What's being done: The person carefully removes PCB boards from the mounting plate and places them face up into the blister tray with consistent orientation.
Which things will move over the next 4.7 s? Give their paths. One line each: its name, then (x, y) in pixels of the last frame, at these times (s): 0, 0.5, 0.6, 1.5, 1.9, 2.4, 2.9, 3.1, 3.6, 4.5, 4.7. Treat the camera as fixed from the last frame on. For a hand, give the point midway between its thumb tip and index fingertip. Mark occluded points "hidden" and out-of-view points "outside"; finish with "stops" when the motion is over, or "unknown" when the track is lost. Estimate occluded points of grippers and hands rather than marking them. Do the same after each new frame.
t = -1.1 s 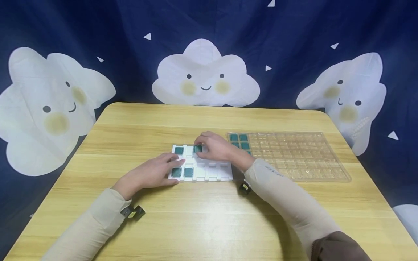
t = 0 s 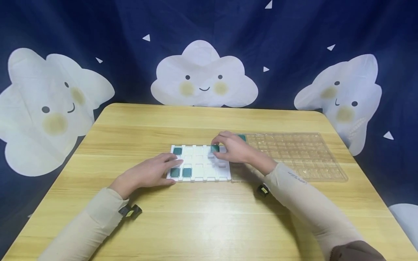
small green square PCB: (215, 149) (223, 150) (225, 151) (236, 157) (237, 160) (237, 162) (236, 162) (236, 162) (236, 163) hidden hidden
right hand: (211, 149) (220, 151) (222, 151) (234, 158) (234, 162) (235, 163) (235, 163) (234, 162) (235, 164) (227, 159) (222, 159)

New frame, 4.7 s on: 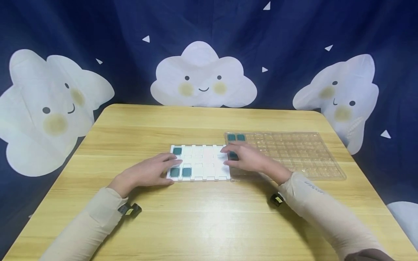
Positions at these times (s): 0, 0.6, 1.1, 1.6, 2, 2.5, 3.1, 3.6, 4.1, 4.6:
small green square PCB: (186, 172) (186, 172) (186, 172) (186, 172) (186, 172) (187, 171) (187, 169) (193, 166) (207, 161) (220, 158)
right hand: (221, 158) (201, 163) (187, 169) (181, 174) (181, 175) (183, 174) (183, 171) (190, 167) (203, 162) (217, 160)

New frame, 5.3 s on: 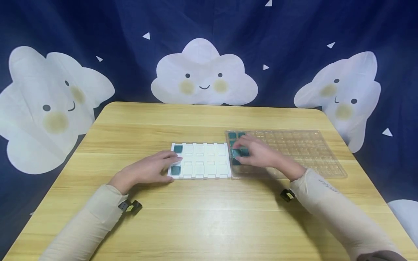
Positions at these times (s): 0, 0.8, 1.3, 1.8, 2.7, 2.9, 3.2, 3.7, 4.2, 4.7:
small green square PCB: (236, 153) (246, 157) (248, 160) stops
right hand: (234, 154) (245, 160) (245, 161) (246, 163) (226, 152) (219, 150) (210, 148) (197, 143) (184, 143) (176, 147)

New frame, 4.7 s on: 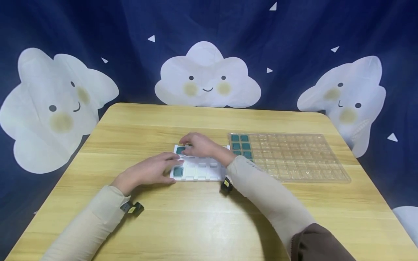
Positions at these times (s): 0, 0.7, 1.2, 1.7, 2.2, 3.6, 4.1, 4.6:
small green square PCB: (180, 150) (181, 150) (181, 150) (187, 148) (197, 146) (227, 148) (234, 155) (239, 165)
right hand: (179, 148) (177, 151) (177, 152) (183, 149) (194, 147) (224, 149) (232, 157) (237, 166)

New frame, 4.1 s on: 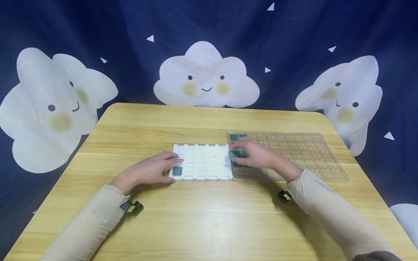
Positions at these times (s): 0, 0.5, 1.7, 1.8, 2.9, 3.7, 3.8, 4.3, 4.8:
small green square PCB: (233, 154) (237, 164) (239, 174) (240, 174) hidden hidden hidden (239, 173) (239, 173)
right hand: (231, 156) (236, 165) (239, 177) (239, 176) (216, 165) (187, 167) (184, 168) (175, 172) (174, 172)

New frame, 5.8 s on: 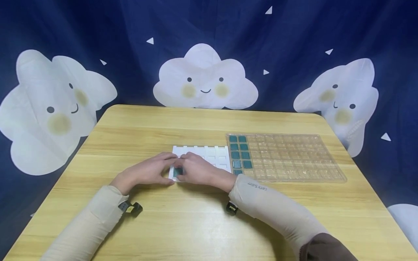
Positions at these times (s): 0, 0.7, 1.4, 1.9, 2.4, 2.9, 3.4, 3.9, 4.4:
small green square PCB: (178, 171) (191, 166) (208, 161) (219, 160) (231, 161) (243, 163) (248, 169) (249, 172) (250, 173)
right hand: (173, 172) (188, 167) (205, 162) (217, 162) (228, 162) (241, 165) (245, 172) (246, 173) (248, 175)

